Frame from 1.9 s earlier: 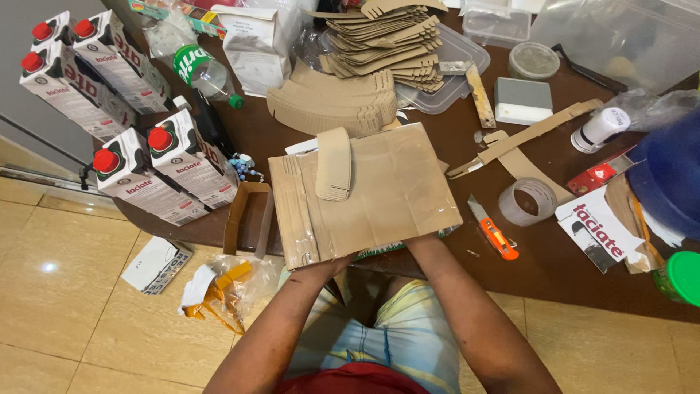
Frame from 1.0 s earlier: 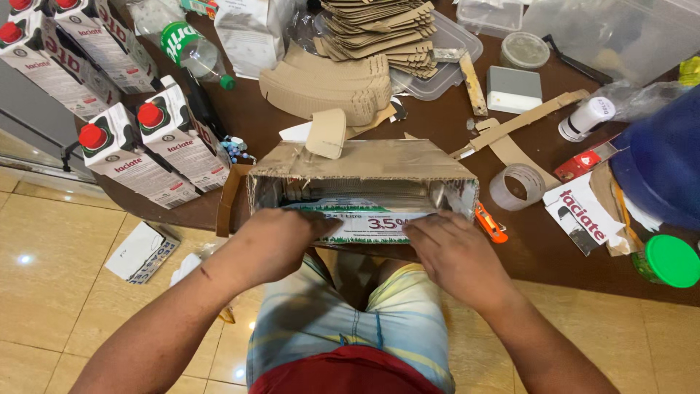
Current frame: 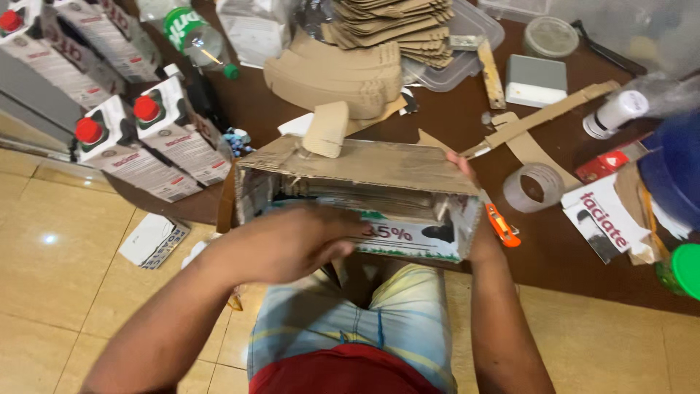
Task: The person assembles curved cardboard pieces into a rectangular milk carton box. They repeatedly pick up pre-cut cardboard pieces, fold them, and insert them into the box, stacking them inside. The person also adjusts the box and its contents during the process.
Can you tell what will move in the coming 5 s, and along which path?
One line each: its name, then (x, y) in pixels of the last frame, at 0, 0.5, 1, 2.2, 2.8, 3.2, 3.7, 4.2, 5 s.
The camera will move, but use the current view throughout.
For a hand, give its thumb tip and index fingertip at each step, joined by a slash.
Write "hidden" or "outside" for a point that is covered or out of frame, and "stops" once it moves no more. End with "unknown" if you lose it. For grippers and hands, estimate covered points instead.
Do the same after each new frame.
cardboard milk carton box: (359, 197) (343, 191) (345, 188) (345, 195) (348, 191) (350, 192) (345, 197) stops
left hand: (341, 249)/(361, 228) (409, 206)/(416, 193) (404, 207)/(421, 187) (318, 194)/(350, 185) (311, 181)/(343, 182) (311, 182)/(349, 183) (331, 201)/(379, 195) (360, 199)/(393, 190) (284, 114)/(330, 103)
right hand: (468, 176)/(452, 165) (438, 188)/(444, 153) (428, 198)/(446, 157) (454, 170)/(443, 155) (455, 164)/(440, 153) (455, 166)/(440, 153) (452, 171)/(437, 161) (436, 190)/(440, 161) (455, 177)/(438, 164)

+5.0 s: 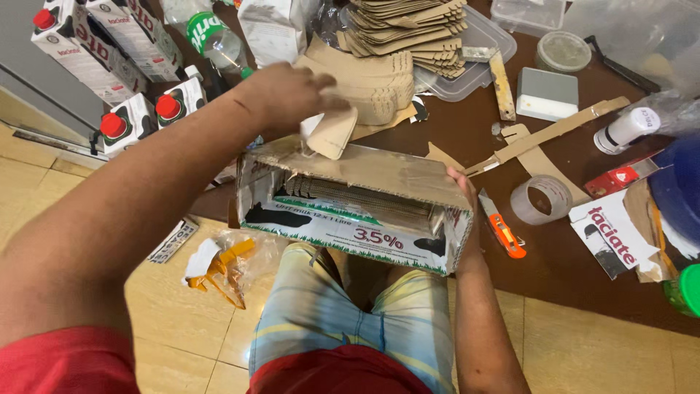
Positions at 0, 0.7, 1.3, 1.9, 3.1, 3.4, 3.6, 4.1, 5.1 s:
single curved cardboard sleeve: (332, 129) (201, 163) (345, 211) hidden hidden hidden hidden hidden hidden
left hand: (301, 115)/(345, 107) (156, 171)/(133, 161) (326, 226)/(335, 203) (377, 207)/(374, 208) (342, 219)/(336, 214) (309, 201)/(304, 198) (303, 181)/(307, 174) (322, 166)/(331, 157) (394, 210)/(409, 188)
right hand: (466, 186)/(449, 172) (465, 182)/(450, 167) (465, 179)/(447, 168) (465, 182)/(450, 166) (462, 184)/(450, 171) (467, 181)/(451, 170) (462, 184)/(451, 170) (455, 193)/(449, 173) (403, 270)/(465, 190)

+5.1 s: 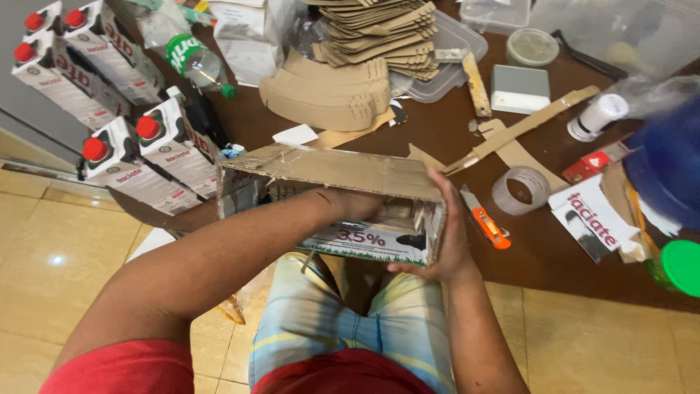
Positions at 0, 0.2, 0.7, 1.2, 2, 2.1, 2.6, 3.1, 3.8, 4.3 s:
left hand: (380, 211)/(393, 189) (397, 217)/(409, 194) (359, 198)/(365, 188) (322, 192)/(338, 190) (286, 193)/(305, 186) (283, 199)/(306, 188) (342, 219)/(356, 177) (364, 201)/(360, 195) (355, 209)/(352, 202) (351, 230)/(348, 221)
right hand: (391, 269)/(443, 186) (387, 269)/(437, 180) (386, 268)/(435, 182) (388, 259)/(440, 176) (392, 255)/(443, 166) (393, 256)/(444, 167) (389, 261)/(439, 171) (388, 257)/(439, 171) (386, 261)/(438, 177) (390, 279)/(437, 219)

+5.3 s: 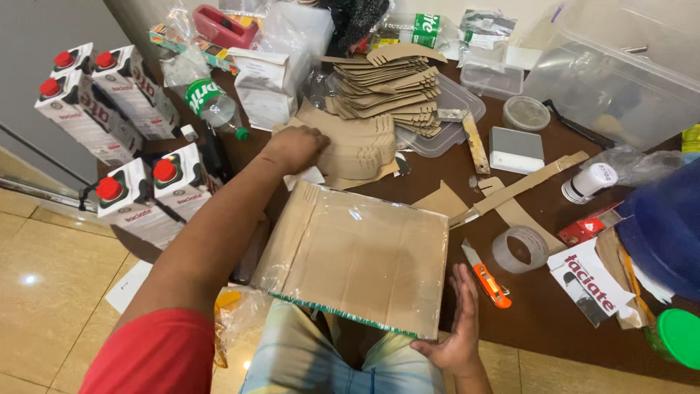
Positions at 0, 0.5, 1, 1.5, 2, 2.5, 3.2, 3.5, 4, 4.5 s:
stack of curved cardboard sleeves: (341, 148) (328, 152) (414, 237) outside outside outside outside outside outside outside
left hand: (314, 157)/(327, 143) (308, 159)/(318, 147) (360, 274)/(358, 241) (332, 373)/(312, 296) (327, 366)/(323, 314) (329, 375)/(327, 319) (323, 364)/(325, 320) (322, 365)/(322, 321) (321, 375)/(324, 327) (318, 384)/(326, 340)
right hand: (410, 344)/(465, 281) (412, 339)/(464, 279) (398, 262)/(453, 199) (337, 372)/(328, 321) outside/(300, 358) outside/(292, 355) outside/(295, 349) outside/(292, 357) outside/(287, 379) outside/(287, 371)

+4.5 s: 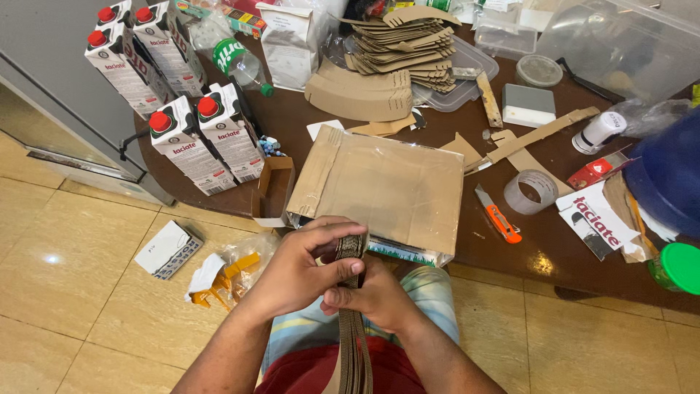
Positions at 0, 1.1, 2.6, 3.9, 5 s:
cardboard milk carton box: (378, 195) (378, 195) (378, 195) (378, 195) (407, 178)
stack of curved cardboard sleeves: (351, 317) (353, 308) (316, 252) (356, 287) (451, 205)
left hand: (356, 267)/(363, 233) (364, 262)/(356, 206) (244, 263)/(214, 276) (307, 285)/(291, 289) (365, 178)/(372, 165)
right hand: (332, 293)/(324, 272) (329, 292)/(323, 279) (413, 280)/(347, 251) (374, 287)/(361, 267) (444, 201)/(435, 192)

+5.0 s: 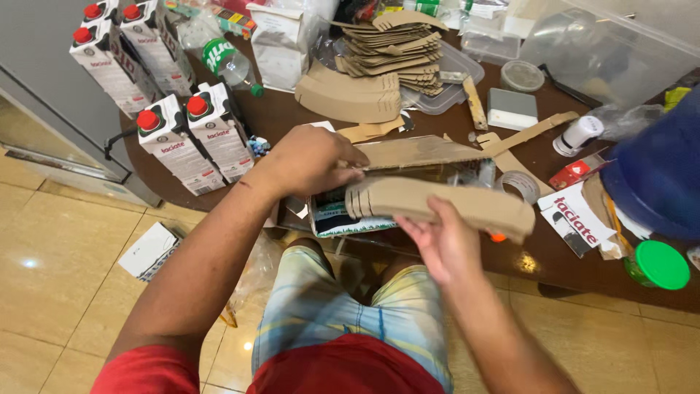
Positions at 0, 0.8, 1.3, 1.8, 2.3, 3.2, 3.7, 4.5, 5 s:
cardboard milk carton box: (396, 177) (400, 184) (398, 185) (401, 183) (392, 171) (392, 157) (392, 162) stops
stack of curved cardboard sleeves: (440, 204) (427, 180) hidden hidden hidden hidden hidden hidden hidden
left hand: (355, 178)/(362, 165) (357, 183)/(364, 170) (358, 187)/(362, 175) (360, 183)/(363, 170) (355, 173)/(359, 161) (358, 171)/(363, 162) (360, 165)/(361, 155) stops
right hand: (433, 199)/(424, 191) (384, 157)/(370, 158) (377, 160)/(373, 165) (385, 160)/(384, 159) (423, 197)/(425, 189) (427, 193)/(428, 186) (439, 191)/(449, 192) (442, 192)/(444, 194) (359, 204)/(353, 203)

